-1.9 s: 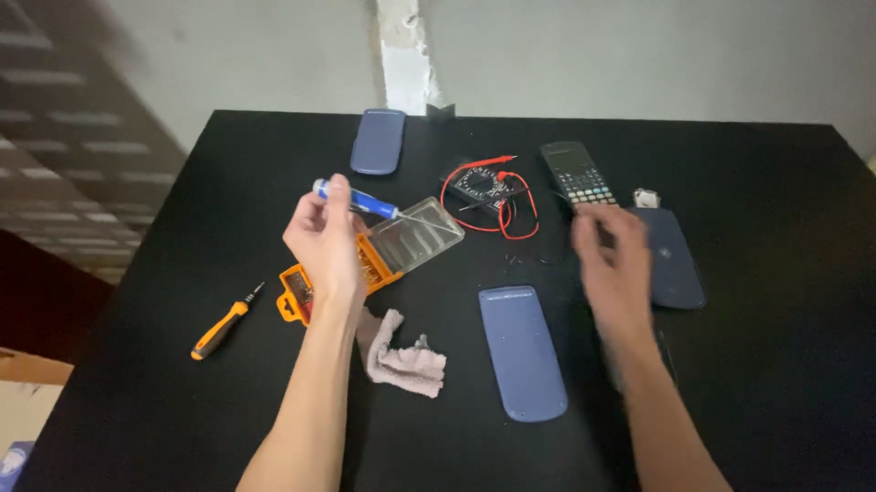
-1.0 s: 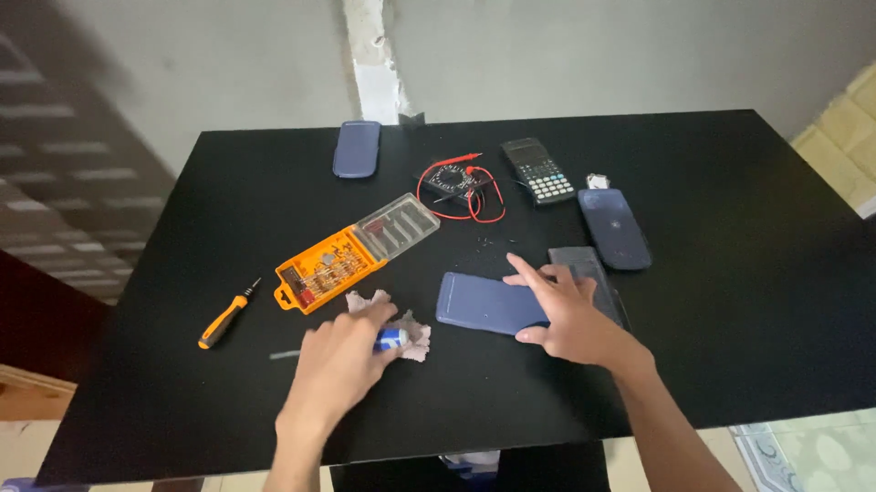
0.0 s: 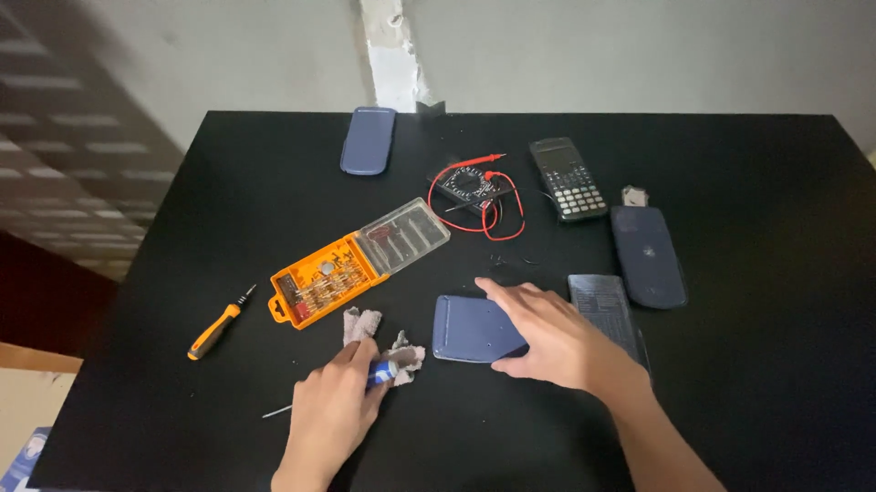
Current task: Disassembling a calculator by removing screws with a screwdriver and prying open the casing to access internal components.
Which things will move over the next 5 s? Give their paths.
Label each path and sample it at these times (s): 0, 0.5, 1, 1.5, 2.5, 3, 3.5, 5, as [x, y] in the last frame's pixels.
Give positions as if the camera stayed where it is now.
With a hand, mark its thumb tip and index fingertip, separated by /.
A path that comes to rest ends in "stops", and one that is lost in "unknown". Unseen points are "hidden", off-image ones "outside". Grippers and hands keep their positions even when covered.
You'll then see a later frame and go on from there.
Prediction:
blue and white screwdriver: [359, 381] [365, 380] [324, 279] [481, 230] [553, 320] [511, 253] [552, 282] [497, 295]
pale pink cloth: [383, 347] [386, 344] [381, 253] [498, 215] [552, 284] [527, 230] [560, 244] [506, 262]
blue calculator back casing: [493, 329] [543, 243] [503, 254] [507, 282] [564, 238] [532, 255] [521, 267] [523, 261]
left hand: [389, 390]/[378, 358] [394, 387]/[384, 351] [376, 287]/[360, 251] [495, 228]/[489, 202] [553, 313]/[561, 294] [499, 251]/[505, 231] [545, 268]/[554, 263] [484, 301]/[493, 277]
right hand: [500, 371]/[478, 282] [562, 273]/[553, 203] [532, 229]/[475, 233] [519, 253]/[498, 251] [606, 231]/[546, 215] [571, 242]/[543, 240] [564, 265]/[537, 259] [561, 254]/[520, 237]

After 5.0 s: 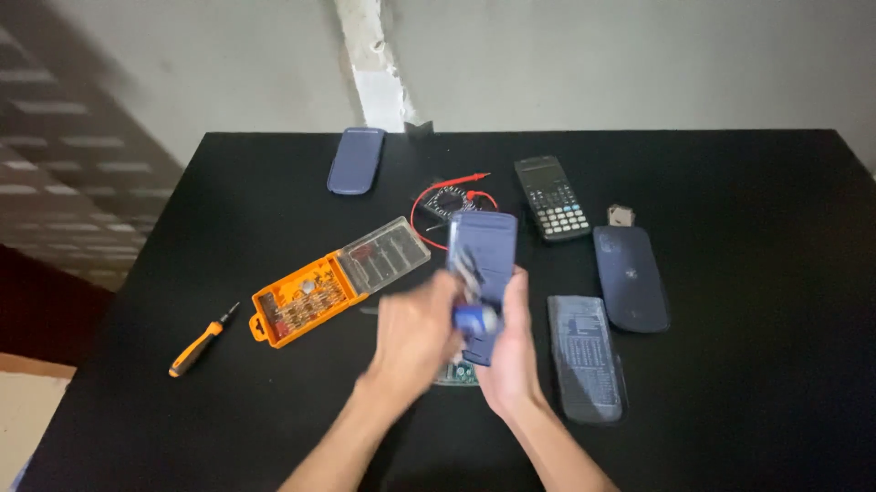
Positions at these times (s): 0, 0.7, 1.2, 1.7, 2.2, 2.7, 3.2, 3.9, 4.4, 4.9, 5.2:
blue and white screwdriver: [457, 317] [449, 263] [486, 318] [422, 238] [413, 247] [422, 243] [456, 272] [501, 343] [352, 246] [405, 319] [398, 304]
pale pink cloth: [467, 284] [460, 264] [486, 277] [423, 227] [431, 227] [440, 228] [450, 229] [502, 288] [417, 214] [429, 225] [437, 232]
blue calculator back casing: [480, 284] [458, 307] [475, 287] [439, 309] [432, 310] [442, 315] [457, 309] [519, 265] [452, 305] [461, 303] [464, 296]
left hand: [446, 323]/[452, 300] [449, 270]/[459, 243] [497, 314]/[489, 304] [429, 244]/[421, 227] [421, 249]/[414, 237] [441, 243]/[427, 239] [467, 289]/[468, 253] [501, 343]/[503, 325] [390, 230]/[401, 234] [436, 332]/[466, 319] [439, 302]/[448, 278]
right hand: [519, 277]/[482, 259] [490, 287]/[442, 265] [494, 288]/[470, 264] [469, 283]/[429, 272] [459, 288]/[434, 258] [469, 286]/[439, 274] [492, 293]/[469, 258] [565, 270]/[488, 265] [497, 271]/[416, 289] [507, 268]/[437, 276] [513, 269]/[445, 265]

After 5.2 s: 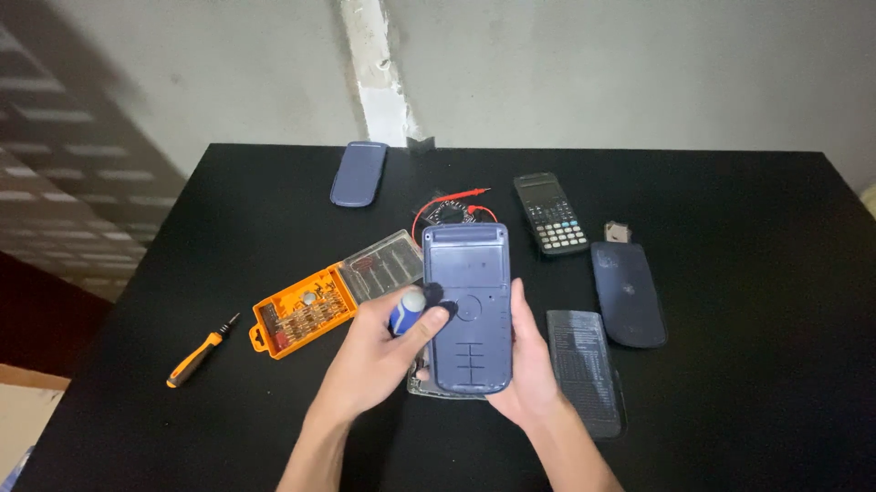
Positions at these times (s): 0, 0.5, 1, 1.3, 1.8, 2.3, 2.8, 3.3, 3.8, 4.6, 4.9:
blue and white screwdriver: [404, 316] [417, 288] [449, 284] [461, 313] [469, 316] [460, 323] [463, 337] [466, 339] [461, 337] [465, 359] [461, 364]
pale pink cloth: [443, 246] [457, 258] [471, 258] [485, 281] [484, 295] [481, 295] [485, 318] [488, 322] [479, 361] [492, 378] [483, 390]
left hand: [444, 314]/[452, 290] [434, 288]/[449, 256] [461, 283]/[459, 260] [467, 314]/[476, 286] [484, 316]/[483, 292] [467, 331]/[468, 302] [490, 354]/[486, 318] [481, 352]/[482, 326] [478, 350]/[475, 351] [487, 377]/[476, 369] [486, 387]/[462, 371]
right hand: [516, 283]/[448, 278] [500, 286]/[437, 305] [486, 293]/[432, 320] [498, 298]/[460, 285] [500, 300]/[464, 292] [500, 300]/[459, 294] [506, 300]/[457, 293] [513, 296]/[474, 310] [513, 296]/[459, 283] [522, 292]/[468, 278] [525, 293]/[455, 287]

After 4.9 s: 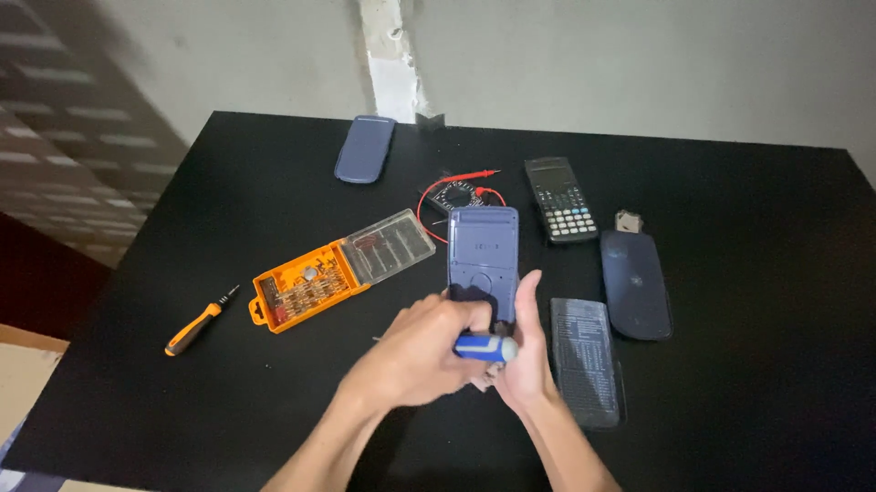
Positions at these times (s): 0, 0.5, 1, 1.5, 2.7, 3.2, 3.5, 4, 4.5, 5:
blue and white screwdriver: [464, 346] [460, 342] [455, 358] [450, 364] [460, 317] [421, 287] [443, 293] [434, 280] [441, 295] [439, 287]
pale pink cloth: [486, 373] [474, 374] [458, 385] [473, 372] [489, 290] [462, 321] [476, 315] [471, 323] [476, 326] [477, 313]
blue calculator back casing: [482, 283] [473, 281] [461, 289] [463, 294] [553, 295] [538, 296] [525, 289] [510, 297] [512, 290] [516, 285]
left hand: [488, 370]/[465, 353] [484, 363]/[466, 352] [471, 375]/[466, 364] [476, 376]/[457, 367] [493, 310]/[457, 320] [475, 299]/[445, 309] [483, 294]/[467, 307] [485, 295]/[453, 301] [483, 303]/[456, 315] [482, 286]/[454, 310]
right hand: [535, 277]/[461, 268] [529, 278]/[447, 277] [510, 267]/[448, 273] [501, 265]/[457, 273] [577, 356]/[537, 283] [523, 342]/[528, 305] [512, 334]/[524, 284] [516, 361]/[547, 306] [525, 353]/[525, 287] [528, 342]/[524, 283]

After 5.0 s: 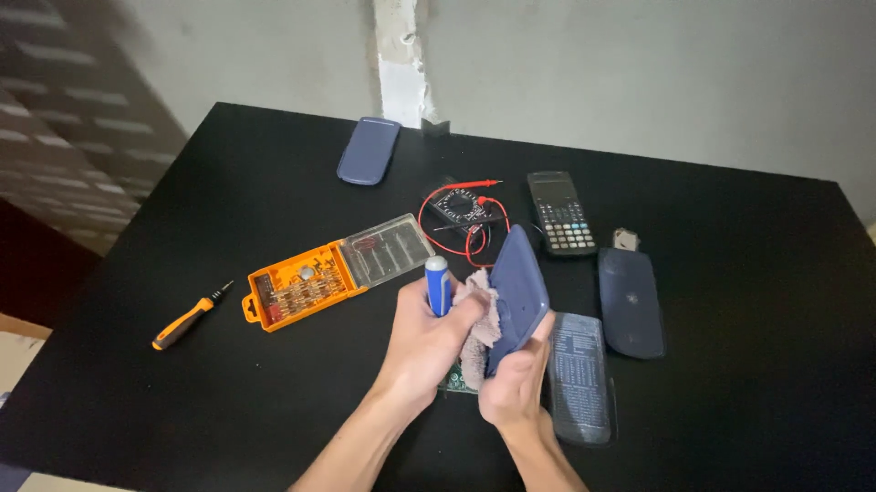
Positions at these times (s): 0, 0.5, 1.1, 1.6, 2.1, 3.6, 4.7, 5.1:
blue and white screwdriver: [439, 295] [431, 288] [421, 277] [436, 281] [470, 304] [425, 270] [430, 271] [422, 277]
pale pink cloth: [476, 324] [471, 318] [458, 318] [474, 308] [483, 271] [443, 240] [457, 257] [451, 254]
blue calculator back casing: [516, 298] [510, 295] [516, 289] [506, 289] [518, 289] [467, 313] stops
left hand: [483, 297]/[454, 320] [478, 293]/[447, 308] [468, 299]/[439, 303] [476, 285]/[458, 298] [474, 292]/[466, 285] [458, 249]/[452, 232] [468, 260]/[467, 256] [466, 265]/[462, 251]
right hand: [527, 357]/[523, 296] [519, 352]/[513, 295] [525, 323]/[516, 291] [520, 333]/[499, 294] [541, 322]/[517, 274] [499, 318]/[464, 276] [487, 308]/[451, 292] [486, 306]/[454, 275]

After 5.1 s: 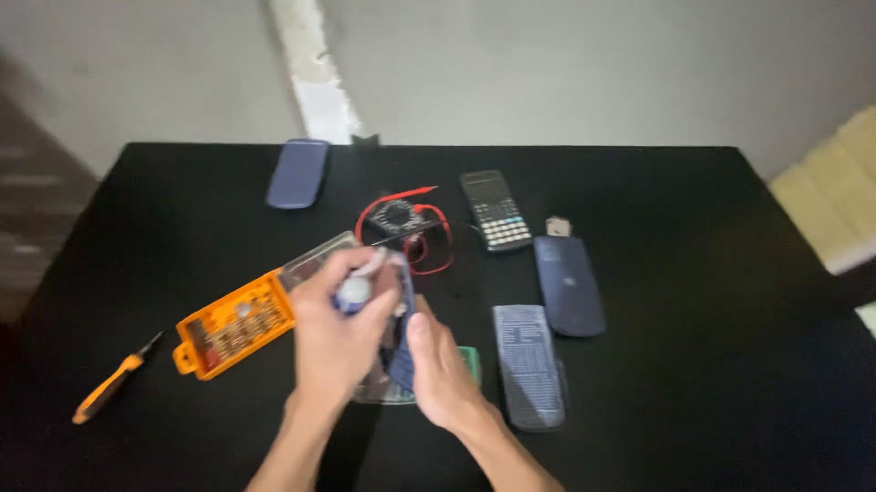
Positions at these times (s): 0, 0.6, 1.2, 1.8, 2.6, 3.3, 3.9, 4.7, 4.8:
blue and white screwdriver: [349, 297] [345, 271] [375, 296] [384, 294] [389, 290] [408, 311] [383, 287] [425, 317] [413, 299]
pale pink cloth: [375, 269] [365, 251] [401, 266] [398, 268] [402, 261] [419, 275] [386, 261] [431, 286] [418, 268]
blue calculator back casing: [400, 324] [408, 311] [407, 311] [403, 313] [406, 323] [415, 311] stops
left hand: [392, 277]/[386, 264] [378, 258]/[373, 250] [397, 290]/[404, 265] [400, 299]/[404, 265] [410, 276]/[405, 253] [410, 301]/[410, 275] [388, 273]/[377, 268] [428, 298]/[425, 294] [414, 281]/[406, 278]
right hand: [418, 314]/[388, 288] [434, 301]/[391, 304] [449, 300]/[436, 304] [438, 296]/[429, 299] [434, 299]/[426, 304] [450, 294]/[423, 298] [452, 297]/[440, 295] [453, 288]/[419, 280] [445, 287]/[405, 279]

